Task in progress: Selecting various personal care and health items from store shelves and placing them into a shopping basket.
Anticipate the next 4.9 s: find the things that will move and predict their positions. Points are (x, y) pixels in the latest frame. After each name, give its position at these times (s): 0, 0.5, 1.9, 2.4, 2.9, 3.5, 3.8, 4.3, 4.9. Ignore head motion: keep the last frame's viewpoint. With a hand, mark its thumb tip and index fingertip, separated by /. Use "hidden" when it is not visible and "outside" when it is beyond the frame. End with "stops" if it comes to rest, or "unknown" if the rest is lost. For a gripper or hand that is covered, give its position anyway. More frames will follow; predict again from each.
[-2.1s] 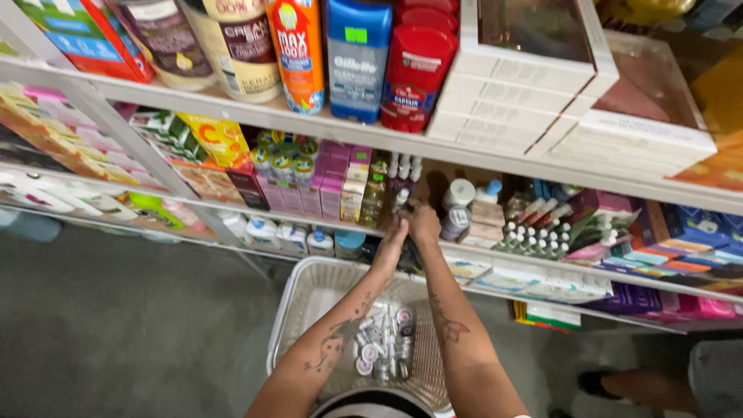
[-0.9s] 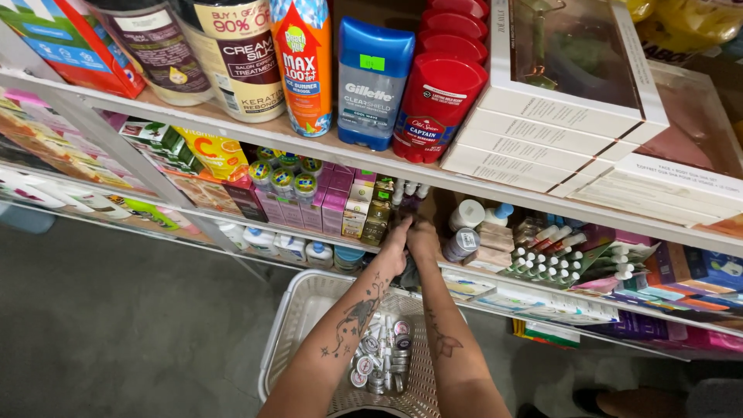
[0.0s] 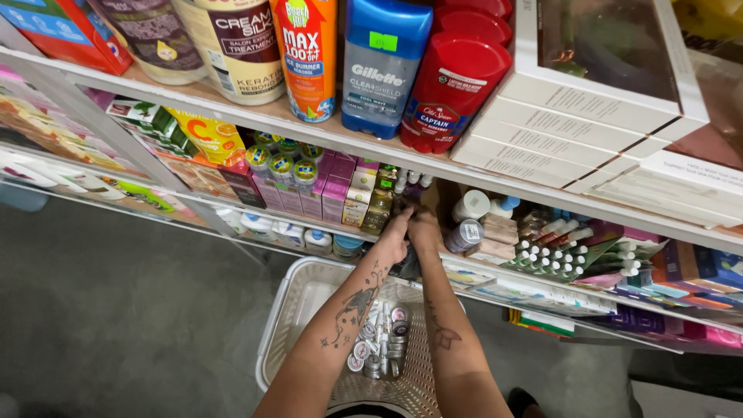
dark grey cloth: (407, 264) (402, 291) (375, 322) (378, 312) (405, 301) (409, 329) (420, 307) (408, 270) (403, 273)
small white-capped spray bottle: hidden hidden hidden (361, 291) (406, 297) (418, 269) (425, 254) (406, 211) (401, 211)
small white-capped spray bottle: hidden hidden hidden hidden (377, 318) (386, 289) (391, 272) stops
left hand: (410, 206)/(407, 216) (389, 276)/(394, 251) (341, 301)/(331, 298) (358, 306)/(359, 303) (397, 321)/(394, 314) (408, 291)/(403, 281) (410, 275)/(408, 261) (406, 250)/(400, 223) (405, 247)/(393, 218)
right hand: (406, 212)/(414, 209) (410, 260)/(412, 259) (364, 310)/(367, 299) (399, 299)/(400, 277) (441, 273)/(416, 273) (414, 285)/(417, 274) (421, 265)/(423, 260) (400, 220)/(416, 219) (406, 229)/(410, 221)

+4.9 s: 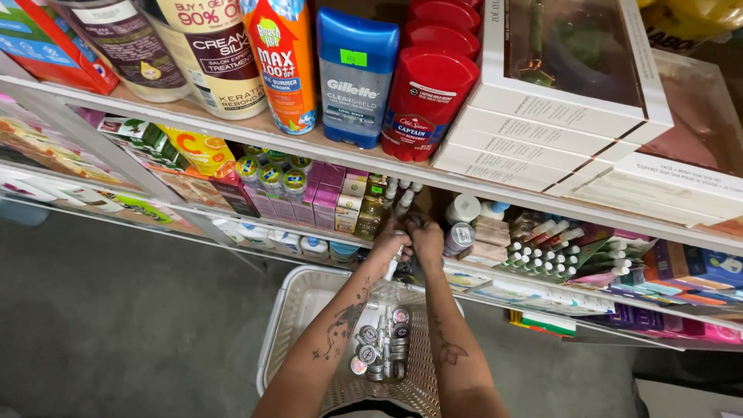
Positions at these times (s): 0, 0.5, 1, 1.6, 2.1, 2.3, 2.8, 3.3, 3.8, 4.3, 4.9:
dark grey cloth: (407, 267) (407, 269) (406, 269) (408, 268) (415, 282) (424, 307) (418, 259) (418, 268) (418, 277) (413, 260) (410, 260)
small white-capped spray bottle: (392, 265) (393, 264) (391, 264) (391, 263) (402, 256) (412, 257) (405, 267) (426, 255) (429, 224) (417, 207) (417, 202)
left hand: (409, 240)/(396, 211) (409, 242)/(394, 211) (408, 243)/(393, 211) (409, 243)/(394, 214) (407, 248)/(404, 238) (418, 262)/(412, 243) (411, 272)/(417, 266) (409, 262)/(417, 267) (412, 231)/(411, 217) (394, 218)/(396, 213) (389, 213)/(392, 209)
right hand: (409, 221)/(414, 213) (407, 224)/(413, 204) (405, 226)/(408, 209) (406, 226)/(407, 211) (401, 276)/(413, 246) (420, 270)/(428, 264) (413, 282)/(444, 252) (430, 272)/(434, 255) (422, 238)/(433, 230) (415, 217)/(427, 205) (416, 214)/(430, 209)

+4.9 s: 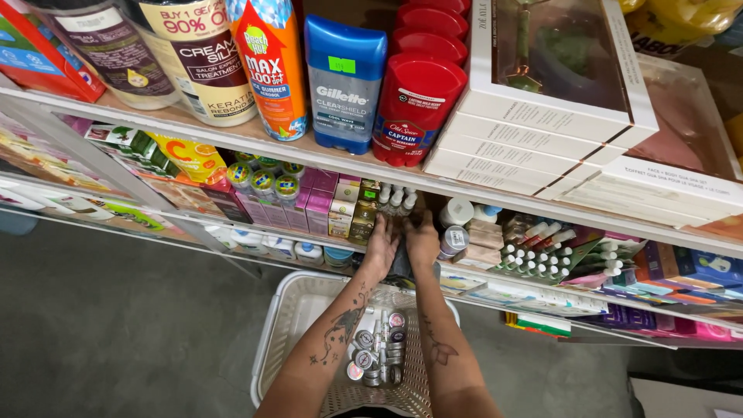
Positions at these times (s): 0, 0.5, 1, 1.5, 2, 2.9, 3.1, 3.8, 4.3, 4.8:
dark grey cloth: (401, 264) (413, 259) (398, 363) (384, 350) (374, 348) (369, 350) (368, 314) (404, 323) (418, 299) (421, 338)
small white-capped spray bottle: hidden hidden hidden hidden hidden (333, 318) (331, 313) (422, 308) (437, 298) (417, 300)
small white-capped spray bottle: hidden hidden hidden hidden hidden (337, 336) (331, 326) (368, 316) (399, 307) (384, 287)
left hand: (379, 217)/(382, 213) (414, 265)/(411, 234) (356, 336)/(356, 322) (354, 326)/(347, 326) (362, 321)/(356, 324) (346, 319)/(347, 313) (345, 308)/(346, 304) (405, 317)/(406, 290) (420, 308)/(412, 277) (413, 288)/(401, 277)
right hand: (406, 218)/(419, 213) (415, 237)/(416, 233) (394, 352)/(397, 345) (378, 325)/(387, 325) (368, 319)/(369, 319) (375, 321)/(374, 310) (390, 318)/(381, 295) (407, 309)/(445, 274) (445, 283)/(435, 272) (408, 305)/(421, 290)

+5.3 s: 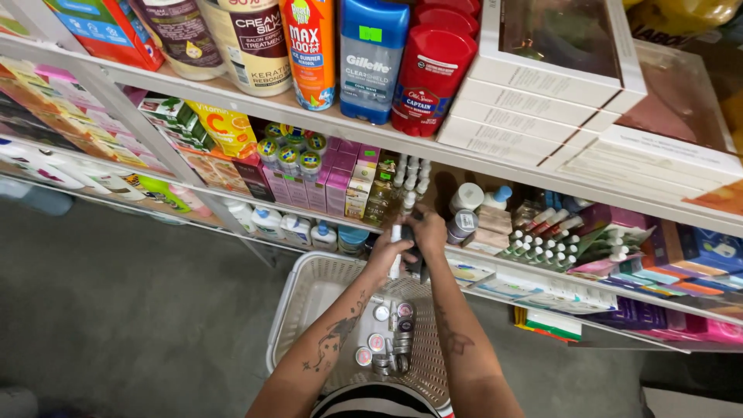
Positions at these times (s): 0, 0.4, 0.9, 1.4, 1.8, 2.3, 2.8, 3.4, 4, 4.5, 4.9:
dark grey cloth: (414, 255) (412, 256) (410, 255) (407, 256) (405, 267) (402, 268) (407, 318) (412, 259) (406, 254) stops
small white-capped spray bottle: (406, 206) (395, 201) (395, 196) (394, 195) (394, 195) (394, 195) (394, 195) (394, 195) (394, 195) hidden hidden
small white-capped spray bottle: (395, 250) (395, 247) (394, 243) (391, 242) (387, 261) (391, 254) (406, 252) (418, 214) (394, 217) (394, 206) (394, 204)
left hand: (410, 243)/(406, 229) (409, 240)/(398, 218) (408, 238)/(393, 212) (405, 231)/(394, 214) (375, 234)/(384, 234) (400, 245)/(408, 245) (404, 241)/(408, 235) (409, 238)/(404, 216) (396, 228)/(391, 217) stops
right hand: (406, 217)/(416, 204) (399, 216)/(403, 205) (402, 216)/(403, 208) (401, 220)/(399, 207) (431, 248)/(415, 246) (392, 285)/(404, 250) (406, 282)/(412, 262) (408, 225)/(416, 216) (397, 223)/(400, 206) (396, 215)/(404, 211) (397, 214)/(403, 209)

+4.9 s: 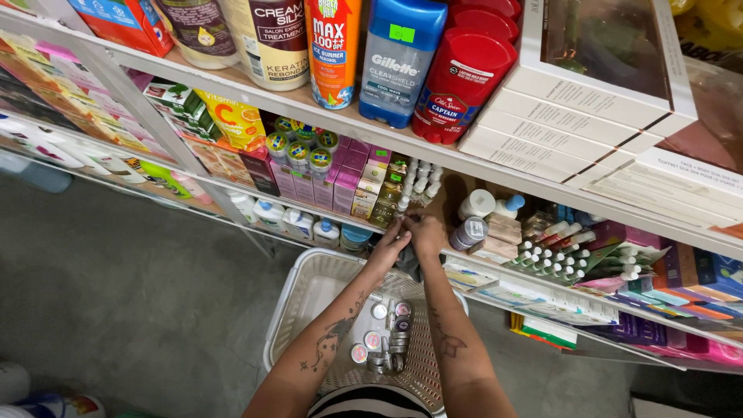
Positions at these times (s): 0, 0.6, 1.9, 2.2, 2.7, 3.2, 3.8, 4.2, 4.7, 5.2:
dark grey cloth: (407, 260) (405, 265) (387, 340) (395, 341) (399, 331) (396, 365) (411, 327) (438, 325) (458, 303) (441, 305)
small white-capped spray bottle: (402, 207) (421, 210) stops
small white-capped spray bottle: hidden hidden hidden hidden hidden hidden hidden (426, 280) (456, 253) (426, 262)
small white-capped spray bottle: hidden hidden hidden hidden hidden hidden (390, 310) (407, 300) (431, 275) (414, 285)
small white-capped spray bottle: hidden hidden hidden hidden hidden hidden (374, 309) (390, 300) (416, 277) (403, 276)
left hand: (409, 232)/(398, 216) (407, 277)/(399, 242) (367, 291)/(370, 273) (369, 297)/(366, 288) (370, 294)/(371, 285) (370, 285)/(371, 285) (405, 314)/(400, 290) (422, 298)/(421, 283) (444, 269)/(443, 250) (428, 272)/(424, 265)
right hand: (404, 218)/(410, 212) (418, 240)/(417, 239) (377, 325)/(381, 312) (389, 311)/(397, 307) (392, 308)/(399, 305) (374, 334)/(381, 327) (413, 286)/(417, 285) (462, 284)/(455, 278) (450, 269)/(456, 257) (428, 280)/(433, 264)

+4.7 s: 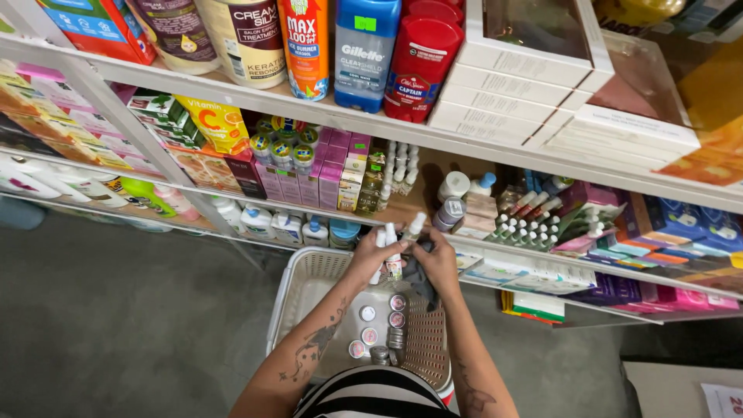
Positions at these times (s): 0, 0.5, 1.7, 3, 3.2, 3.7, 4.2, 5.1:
dark grey cloth: (420, 275) (407, 281) (408, 243) (414, 245) (407, 242) (409, 243) (411, 243) (419, 279)
small white-capped spray bottle: (413, 229) (389, 242) (399, 198) (400, 189) stops
small white-capped spray bottle: (392, 252) (380, 263) (395, 241) (409, 199) (401, 199) stops
small white-capped spray bottle: (378, 255) (368, 258) (382, 242) (387, 244) (386, 242) (387, 241) (386, 241) (398, 238)
left hand: (402, 243)/(401, 227) (390, 250)/(388, 246) (404, 230)/(400, 225) (405, 230)/(401, 219) (402, 229)/(399, 216) (403, 226)/(401, 220) (402, 226)/(395, 213) (390, 211)/(398, 218)
right hand: (409, 244)/(414, 233) (392, 259)/(396, 244) (400, 209)/(409, 198) (406, 211)/(414, 203) (397, 211)/(407, 207) (398, 212)/(406, 204) (397, 213)/(404, 204) (400, 251)/(404, 245)

